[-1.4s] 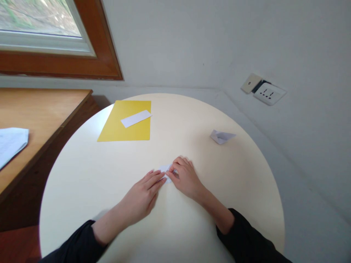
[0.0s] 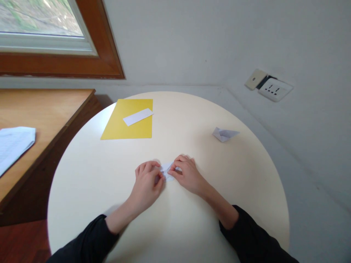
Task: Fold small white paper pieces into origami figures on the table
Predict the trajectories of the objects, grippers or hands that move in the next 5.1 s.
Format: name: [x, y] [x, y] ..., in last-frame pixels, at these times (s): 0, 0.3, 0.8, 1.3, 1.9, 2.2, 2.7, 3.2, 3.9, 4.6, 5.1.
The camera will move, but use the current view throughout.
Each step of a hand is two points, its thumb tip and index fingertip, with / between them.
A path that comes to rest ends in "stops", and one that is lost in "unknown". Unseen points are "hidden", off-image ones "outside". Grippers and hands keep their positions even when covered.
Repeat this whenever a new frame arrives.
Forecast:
left hand: [161, 176]/[162, 180] [162, 176]/[167, 173] [159, 186]/[169, 180] [158, 187]/[170, 179] [166, 182]/[169, 178] [165, 177]/[171, 173] [161, 171]/[166, 168] [167, 173]/[169, 170] [165, 170]/[164, 178] [164, 175]/[167, 175] [166, 179]/[167, 180]
right hand: [169, 171]/[171, 173] [169, 171]/[171, 174] [170, 171]/[173, 173] [176, 169]/[177, 170] [184, 169]/[173, 166] [180, 175]/[167, 166] [173, 177]/[166, 165] [173, 167]/[169, 166] [173, 170]/[167, 167] [171, 169]/[166, 164] [174, 172]/[166, 166]

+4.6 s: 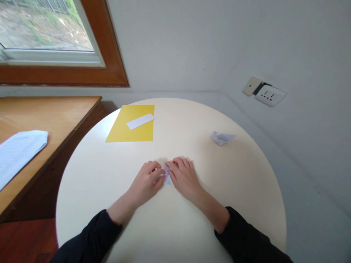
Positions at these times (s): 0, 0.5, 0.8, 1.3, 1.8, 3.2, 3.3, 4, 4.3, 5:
left hand: [163, 175]/[166, 176] [165, 179]/[166, 180] [164, 178]/[165, 181] [163, 175]/[163, 181] [162, 175]/[163, 179] [162, 175]/[158, 174] stops
right hand: [170, 170]/[166, 165] [173, 173]/[165, 167] [170, 178]/[168, 180] [168, 173]/[168, 178] [167, 173]/[171, 176] [167, 173]/[171, 175] [167, 173]/[171, 175] [167, 174]/[171, 175] [167, 173]/[172, 171] [177, 171]/[178, 171]

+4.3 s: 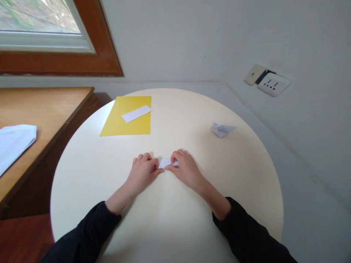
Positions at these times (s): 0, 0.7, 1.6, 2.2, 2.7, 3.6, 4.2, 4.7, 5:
left hand: [162, 170]/[156, 171] [162, 169]/[156, 171] [162, 171]/[169, 168] [164, 168]/[164, 167] [159, 164]/[160, 170] [161, 162]/[159, 166] [160, 161]/[159, 165] [159, 162]/[164, 163] [156, 173]/[165, 163]
right hand: [166, 167]/[171, 165] [176, 164]/[177, 164] [171, 179]/[162, 175] [170, 162]/[166, 163] [165, 162]/[165, 164] [166, 158]/[166, 161] stops

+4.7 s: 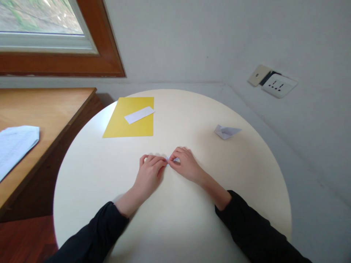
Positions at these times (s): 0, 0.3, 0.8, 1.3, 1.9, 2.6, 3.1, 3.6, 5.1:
left hand: [163, 165]/[168, 166] [160, 176]/[169, 166] [161, 172]/[169, 167] [159, 174]/[168, 167] [153, 175]/[165, 169] [156, 177]/[164, 166] [158, 175]/[164, 169] [167, 165]/[169, 160] [169, 162]/[166, 160]
right hand: [169, 160]/[170, 163] [169, 160]/[171, 161] [175, 160]/[174, 159] [174, 167]/[165, 157] [166, 172]/[163, 160] [166, 172]/[161, 160] [170, 169]/[165, 158] [173, 163]/[168, 154] [169, 161]/[170, 160]

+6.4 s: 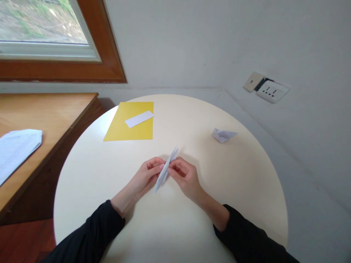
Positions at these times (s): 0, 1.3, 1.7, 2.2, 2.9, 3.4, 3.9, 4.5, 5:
small white folded paper piece: [166, 168] [165, 173] [165, 173] [166, 168] [166, 167] [167, 166] [167, 171] [165, 170] [164, 176]
right hand: [167, 168]/[168, 170] [167, 172]/[162, 168] [167, 173]/[164, 170] [166, 174]/[169, 172] [167, 166]/[170, 168] [168, 166]/[170, 170] [166, 168]/[174, 162] [161, 172]/[169, 179] [160, 178]/[163, 188]

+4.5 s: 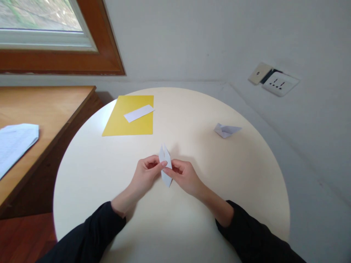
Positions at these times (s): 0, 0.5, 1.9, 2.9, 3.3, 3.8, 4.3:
small white folded paper piece: [166, 166] [165, 172] [164, 175] [161, 168] [157, 163] [144, 153] [150, 157]
left hand: [169, 163]/[167, 167] [169, 162]/[166, 170] [141, 143]/[148, 148] [157, 152]/[164, 155] [161, 156]/[165, 157] [151, 149]/[153, 150] [156, 153]/[159, 154]
right hand: [162, 168]/[169, 175] [160, 174]/[163, 184] [160, 175]/[165, 184] [161, 173]/[165, 184] [161, 170]/[166, 183] [162, 172]/[163, 179] [167, 163]/[167, 175]

